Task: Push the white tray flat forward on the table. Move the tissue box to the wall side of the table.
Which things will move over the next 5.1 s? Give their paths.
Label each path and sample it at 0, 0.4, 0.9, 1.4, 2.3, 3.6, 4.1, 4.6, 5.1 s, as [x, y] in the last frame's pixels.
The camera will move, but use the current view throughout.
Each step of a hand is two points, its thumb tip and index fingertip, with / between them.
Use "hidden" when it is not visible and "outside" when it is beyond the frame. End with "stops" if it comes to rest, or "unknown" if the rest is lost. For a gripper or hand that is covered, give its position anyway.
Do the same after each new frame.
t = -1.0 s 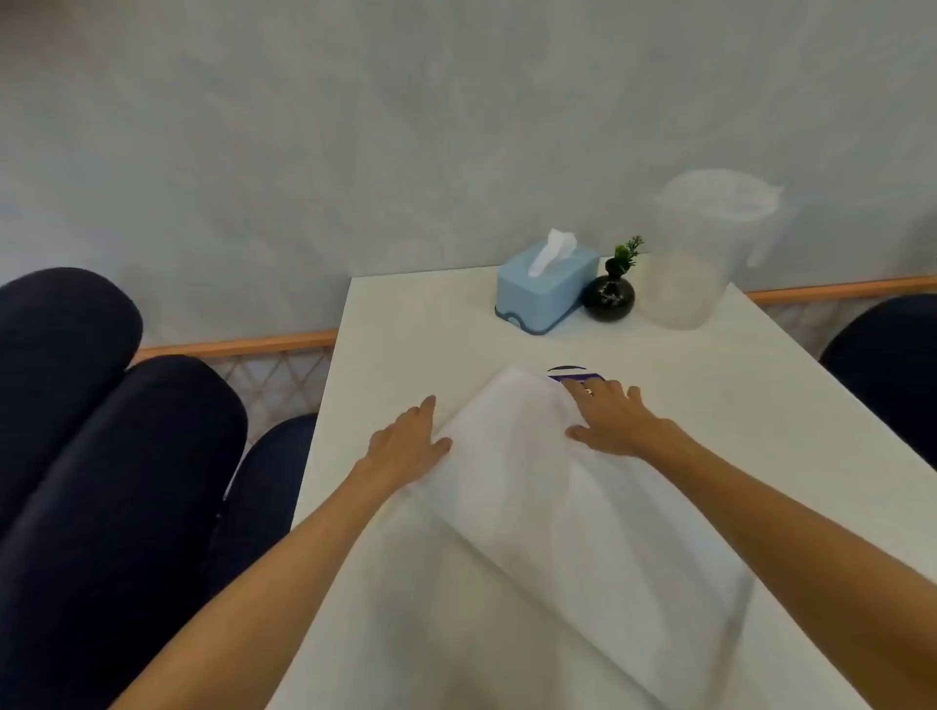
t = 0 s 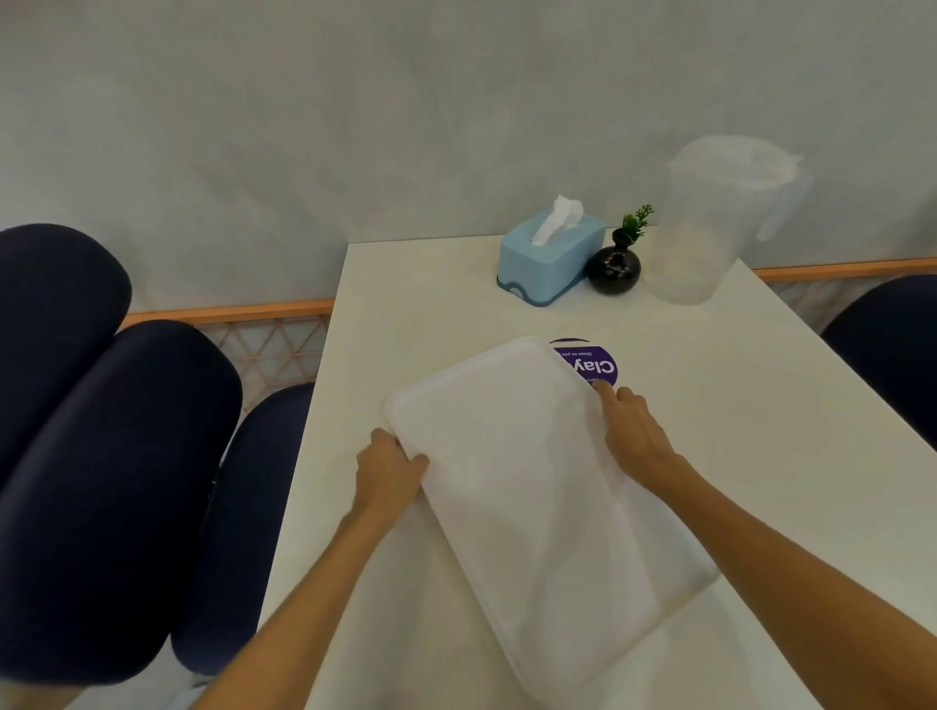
white plastic tray: [539, 501] [524, 500] [439, 479] [436, 484] [433, 500] stops
light blue tissue box: [550, 256] [550, 256] [550, 256] [550, 256] [550, 256] [506, 260] [446, 258] [392, 247] [396, 239]
left hand: [422, 457]/[402, 446] [396, 480]/[392, 476] [320, 448]/[323, 446] [318, 454]/[317, 459] [439, 320]/[434, 297] [462, 236]/[448, 261] [404, 252]/[401, 265] [352, 236]/[351, 249] [357, 218]/[356, 243]
right hand: [613, 421]/[602, 386] [610, 441]/[597, 418] [539, 448]/[533, 434] [534, 453]/[531, 435] [562, 299]/[564, 282] [554, 239]/[562, 242] [481, 234]/[488, 231] [423, 228]/[433, 228] [422, 224]/[440, 219]

